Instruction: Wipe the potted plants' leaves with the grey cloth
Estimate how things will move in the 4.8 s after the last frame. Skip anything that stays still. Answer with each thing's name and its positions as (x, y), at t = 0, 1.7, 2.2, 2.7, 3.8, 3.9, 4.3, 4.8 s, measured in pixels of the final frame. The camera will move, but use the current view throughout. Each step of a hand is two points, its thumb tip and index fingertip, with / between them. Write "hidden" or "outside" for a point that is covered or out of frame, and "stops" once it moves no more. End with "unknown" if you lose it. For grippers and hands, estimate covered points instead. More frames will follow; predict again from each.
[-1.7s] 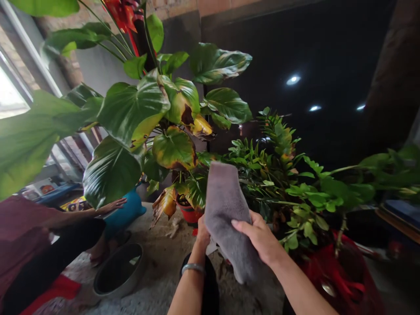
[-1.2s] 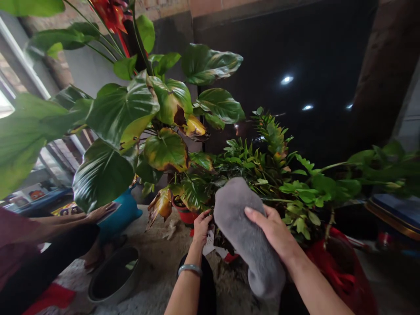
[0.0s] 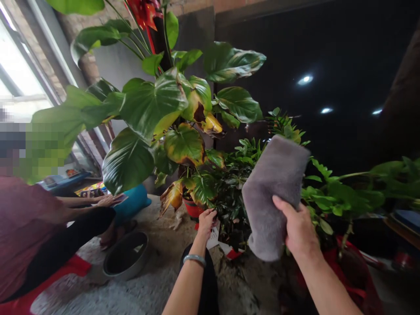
grey cloth: (272, 194) (213, 205) (223, 207) (228, 248) (240, 253) (239, 252) (247, 204) (251, 195)
right hand: (271, 197)/(271, 196) (213, 198)/(213, 200) (221, 195)/(221, 195) (233, 245)/(229, 241) (272, 210)/(275, 209) (271, 207)/(275, 211) (275, 210)/(277, 216) (274, 213)/(276, 215)

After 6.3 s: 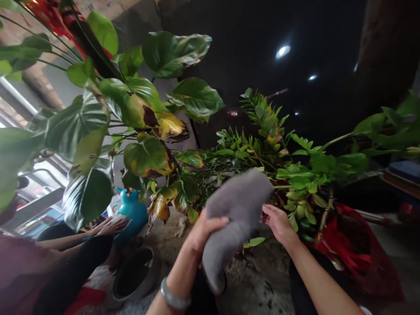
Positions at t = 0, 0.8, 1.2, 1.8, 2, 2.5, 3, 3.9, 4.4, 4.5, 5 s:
grey cloth: (235, 217) (229, 212) (208, 207) (179, 199) (213, 261) (210, 249) (196, 216) (191, 222) (196, 248) (182, 208) (185, 204)
right hand: (260, 207)/(262, 207) (271, 199)/(261, 203) (270, 201)/(263, 204) (264, 201)/(259, 205) (262, 202)/(256, 205) (239, 211)/(240, 212) (241, 211)/(246, 215) (245, 210)/(248, 210) stops

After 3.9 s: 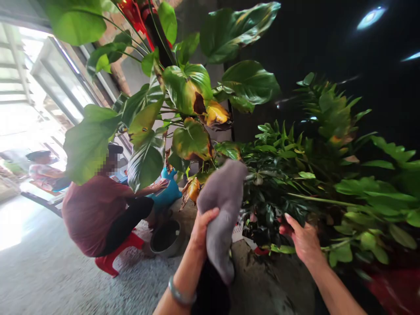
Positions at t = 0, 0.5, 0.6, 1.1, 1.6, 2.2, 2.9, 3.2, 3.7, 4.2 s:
grey cloth: (223, 210) (225, 235) (216, 195) (219, 192) (222, 251) (272, 241) (293, 243) (283, 230) (301, 210) (245, 204)
left hand: (222, 211)/(220, 203) (225, 223)/(223, 216) (219, 195)/(215, 190) (219, 190)/(215, 185) (221, 247)/(222, 240) (275, 277)/(263, 258) (221, 197)/(221, 192) (217, 201)/(217, 193) (235, 206)/(233, 196) (232, 205)/(232, 196)
right hand: (282, 214)/(285, 216) (283, 214)/(288, 216) (281, 214)/(286, 216) (283, 213)/(288, 217) (292, 225)/(297, 226) (267, 254)/(265, 262) (291, 228)/(292, 234) (284, 206)/(281, 214) (290, 196)/(290, 200) (238, 195)/(241, 197)

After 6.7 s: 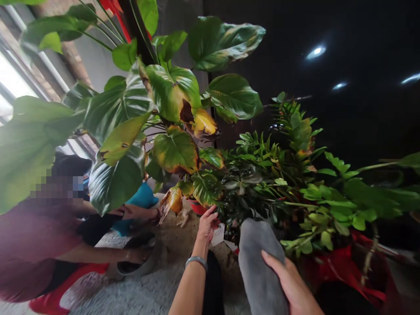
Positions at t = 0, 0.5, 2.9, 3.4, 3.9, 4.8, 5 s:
grey cloth: (262, 267) (259, 264) (214, 235) (224, 248) (261, 245) (260, 253) (280, 237)
right hand: (264, 242)/(262, 245) (260, 240)/(258, 244) (215, 232)/(213, 228) (225, 239)/(223, 236) (267, 234)/(266, 230) (262, 235)/(259, 243) (282, 215)/(277, 218)

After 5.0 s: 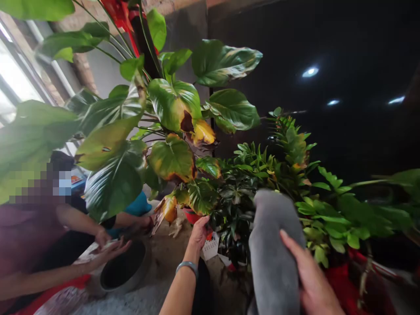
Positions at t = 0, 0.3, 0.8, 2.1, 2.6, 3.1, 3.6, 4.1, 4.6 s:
grey cloth: (276, 254) (242, 273) (218, 261) (220, 273) (210, 279) (217, 263) (237, 255) (257, 234) (276, 223)
left hand: (211, 217)/(210, 216) (212, 219)/(210, 221) (210, 222)/(212, 227) (212, 222)/(212, 228) (212, 223)/(210, 229) (212, 223)/(212, 230) (214, 222)/(214, 227) stops
right hand: (278, 230)/(274, 233) (243, 238)/(238, 245) (215, 233)/(215, 238) (221, 271)/(221, 264) (214, 282)/(211, 273) (214, 254)/(216, 248) (232, 245)/(235, 242) (256, 224)/(260, 223) (274, 213)/(279, 210)

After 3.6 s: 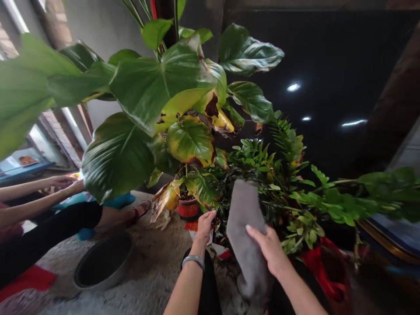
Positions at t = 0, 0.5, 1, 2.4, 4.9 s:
grey cloth: (249, 238) (269, 218) (286, 207) (248, 257) (259, 210)
right hand: (245, 228)/(244, 227) (269, 208)/(269, 209) (287, 198)/(287, 197) (253, 243)/(250, 246) (261, 200)/(257, 197)

